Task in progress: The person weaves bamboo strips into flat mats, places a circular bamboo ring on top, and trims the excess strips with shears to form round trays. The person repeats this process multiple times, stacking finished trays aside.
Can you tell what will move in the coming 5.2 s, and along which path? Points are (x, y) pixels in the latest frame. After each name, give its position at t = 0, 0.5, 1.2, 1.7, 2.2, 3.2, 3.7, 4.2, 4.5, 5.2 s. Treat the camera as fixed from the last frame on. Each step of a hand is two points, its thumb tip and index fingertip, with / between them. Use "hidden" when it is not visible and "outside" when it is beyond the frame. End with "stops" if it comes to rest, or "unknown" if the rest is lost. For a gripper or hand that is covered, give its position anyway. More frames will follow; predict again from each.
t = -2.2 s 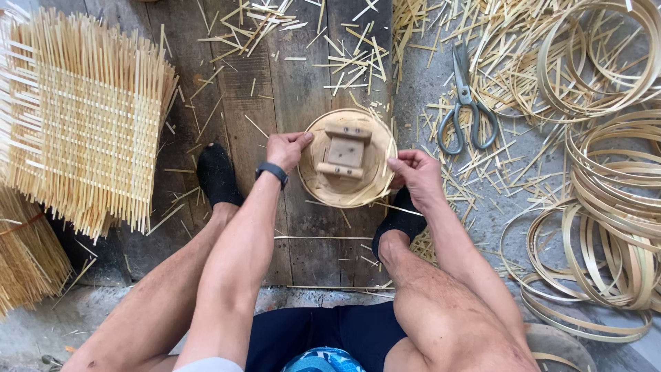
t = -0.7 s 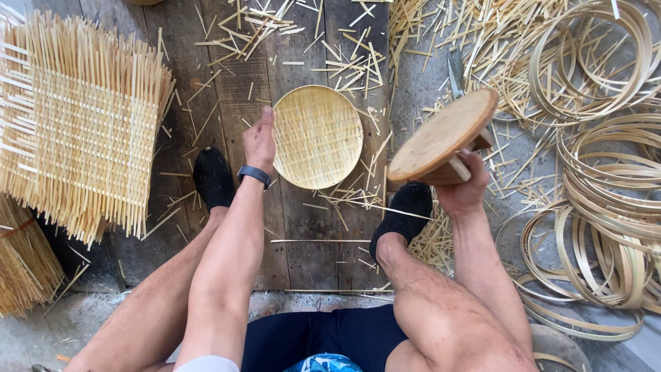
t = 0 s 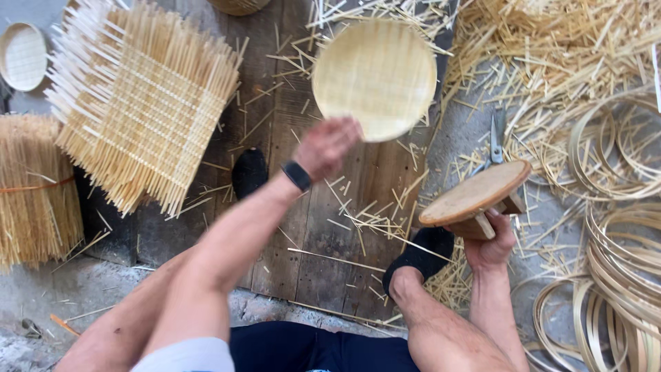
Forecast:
round wooden mold with legs: (476, 195) (472, 204) (401, 162) (373, 146) (373, 146) hidden hidden hidden hidden hidden
square woven bamboo mat: (150, 116) (150, 116) (150, 116) (150, 116) (98, 83) (381, 151) (384, 139) (387, 138) (397, 140) (387, 155)
thin bamboo ring: hidden hidden hidden hidden hidden hidden (651, 128) outside outside (479, 303)
left hand: (334, 136)/(357, 126) outside (362, 126)/(366, 126) (227, 127)/(174, 89) (115, 89)/(123, 97) (360, 197)/(367, 153) (365, 202)/(390, 170) (366, 199)/(391, 166) (402, 189)/(420, 137) (428, 190)/(477, 202)
right hand: (495, 214)/(478, 193) (489, 221)/(497, 199) (462, 163)/(432, 146) (429, 177)/(422, 170) (439, 178)/(430, 172) (429, 168)/(437, 153) (558, 160)/(578, 156) (633, 185)/(629, 174) outside (494, 242)/(503, 231)

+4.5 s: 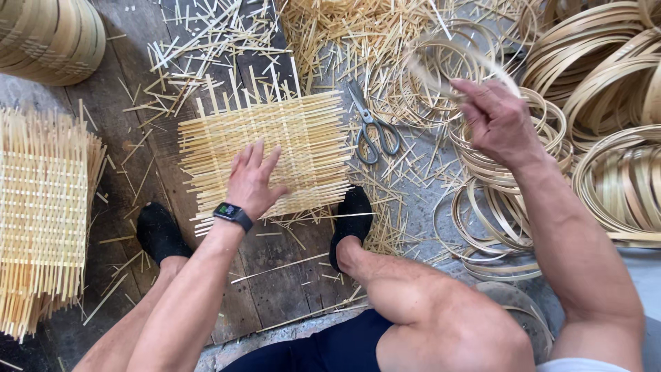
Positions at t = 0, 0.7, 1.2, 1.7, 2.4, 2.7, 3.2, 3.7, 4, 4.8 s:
square woven bamboo mat: (266, 153) (256, 166) (256, 166) (256, 166) (256, 166) (256, 166) (256, 166) (256, 166) (256, 166) (245, 131)
thin bamboo ring: (462, 74) (349, 234) (346, 246) (298, 183) (261, 158) (267, 161) (270, 159) (270, 156) (270, 160) (263, 147)
left hand: (293, 192)/(283, 143) (260, 165)/(320, 163) (262, 133)/(295, 185) (225, 138)/(232, 158) (210, 161)/(205, 156) (226, 172)/(217, 167) (231, 172)/(222, 170) (234, 174)/(226, 171) (232, 178)/(225, 176) (239, 113)/(239, 112)
right hand: (462, 105)/(453, 87) (336, 183)/(334, 171) (281, 183)/(289, 175) (359, 118)/(350, 142) (312, 144)/(315, 138) (315, 150)/(316, 142) (317, 141)/(319, 137) (315, 140)/(315, 136) (313, 140)/(316, 132) (256, 187)/(246, 159)

